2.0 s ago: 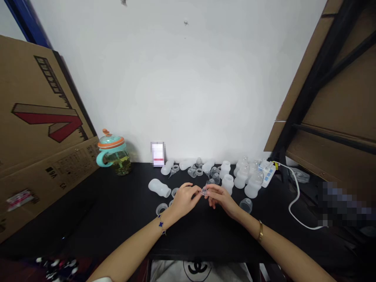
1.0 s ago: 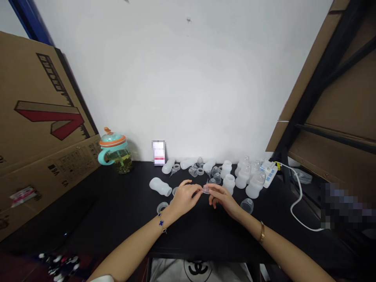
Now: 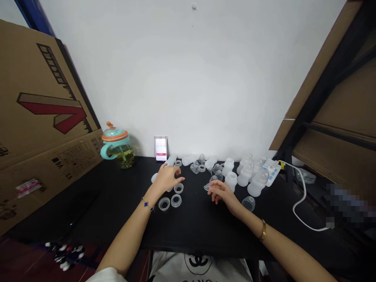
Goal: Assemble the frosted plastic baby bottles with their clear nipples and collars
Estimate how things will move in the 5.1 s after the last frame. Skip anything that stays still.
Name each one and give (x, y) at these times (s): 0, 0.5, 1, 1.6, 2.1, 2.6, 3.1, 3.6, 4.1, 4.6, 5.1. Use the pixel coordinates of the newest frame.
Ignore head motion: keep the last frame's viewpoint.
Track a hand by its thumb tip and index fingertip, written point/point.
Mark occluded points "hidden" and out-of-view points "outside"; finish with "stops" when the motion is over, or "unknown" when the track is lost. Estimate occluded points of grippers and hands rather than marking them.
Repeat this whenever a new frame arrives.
frosted collar ring: (179, 188) (187, 185) (195, 183) (199, 184) (198, 180) (200, 180) (203, 183) (203, 184) (200, 179) stops
left hand: (184, 178)/(181, 176) (184, 190)/(180, 191) (197, 180)/(194, 184) (197, 178)/(197, 180) (195, 176)/(196, 176) (196, 177)/(197, 178) (199, 180)/(201, 177) (202, 183)/(202, 184) (199, 179)/(199, 179) (196, 173)/(200, 178) (195, 172)/(200, 178)
right hand: (209, 187)/(210, 186) (209, 187)/(209, 187) (209, 186)/(210, 186) (211, 184)/(211, 185) (211, 184)/(211, 185) (211, 184)/(211, 185) (211, 185)/(210, 186) (212, 183)/(211, 184) (211, 184)/(216, 185) (213, 180)/(214, 189) (214, 178)/(213, 189)

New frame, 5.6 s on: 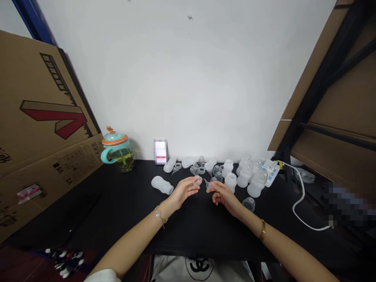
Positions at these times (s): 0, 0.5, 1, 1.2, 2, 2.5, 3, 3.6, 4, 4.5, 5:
clear silicone nipple: (208, 185) (208, 192) (207, 193) stops
frosted collar ring: (197, 181) (199, 182) (200, 182) (204, 189) (205, 191) (204, 191) (205, 192) (205, 191) (206, 194) stops
left hand: (197, 178)/(198, 180) (198, 179)/(199, 181) (203, 187)/(200, 181) (208, 194)/(206, 186) (208, 195)/(207, 187) (208, 197)/(208, 187) (207, 197)/(209, 187) (209, 196)/(208, 187) (209, 199)/(210, 189) (208, 193)/(209, 190) (207, 192)/(209, 192)
right hand: (211, 182)/(211, 186) (210, 188)/(209, 186) (209, 190)/(207, 189) (209, 191)/(206, 190) (210, 187)/(208, 188) (210, 186)/(209, 189) (209, 185)/(208, 191) (210, 184)/(210, 191) (209, 188)/(210, 191) stops

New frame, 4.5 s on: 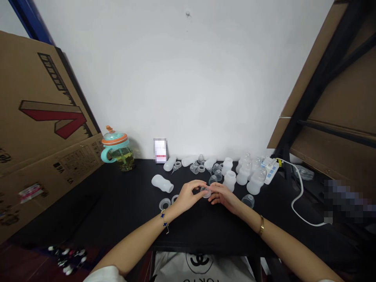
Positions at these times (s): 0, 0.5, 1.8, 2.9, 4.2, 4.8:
clear silicone nipple: (206, 193) (204, 192) (205, 193) (204, 189) (201, 189) (201, 185)
frosted collar ring: (206, 193) (204, 194) (205, 194) (204, 190) (201, 189) (201, 185)
left hand: (207, 191)/(209, 188) (207, 189)/(208, 189) (207, 188)/(206, 189) (203, 183)/(206, 184) (201, 183)/(201, 180) (200, 181)/(201, 180)
right hand: (208, 186)/(210, 189) (208, 187)/(207, 187) (206, 197)/(203, 188) stops

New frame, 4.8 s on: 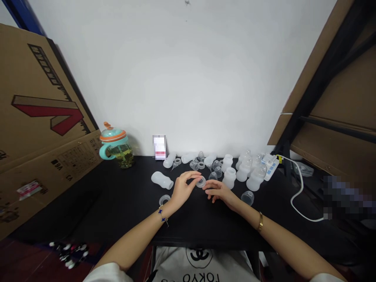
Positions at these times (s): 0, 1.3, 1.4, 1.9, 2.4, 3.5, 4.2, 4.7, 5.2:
left hand: (200, 178)/(201, 177) (201, 179)/(200, 178) (201, 179)/(200, 177) (202, 180)/(198, 176) (202, 181)/(194, 179) (201, 179)/(199, 179) (202, 179)/(202, 178) (205, 183)/(204, 180) (206, 183)/(204, 181)

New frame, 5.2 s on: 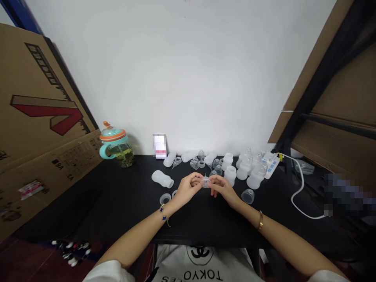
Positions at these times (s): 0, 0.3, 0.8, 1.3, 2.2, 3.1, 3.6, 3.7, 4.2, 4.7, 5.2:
left hand: (206, 182)/(204, 180) (207, 184)/(205, 179) (206, 184)/(204, 182) (207, 186)/(208, 186) (204, 188)/(201, 190) (204, 189)/(201, 192) stops
right hand: (208, 184)/(208, 181) (209, 182)/(209, 180) (206, 187)/(205, 184) (206, 186)/(206, 184) (206, 188)/(209, 190) (207, 189)/(212, 192) stops

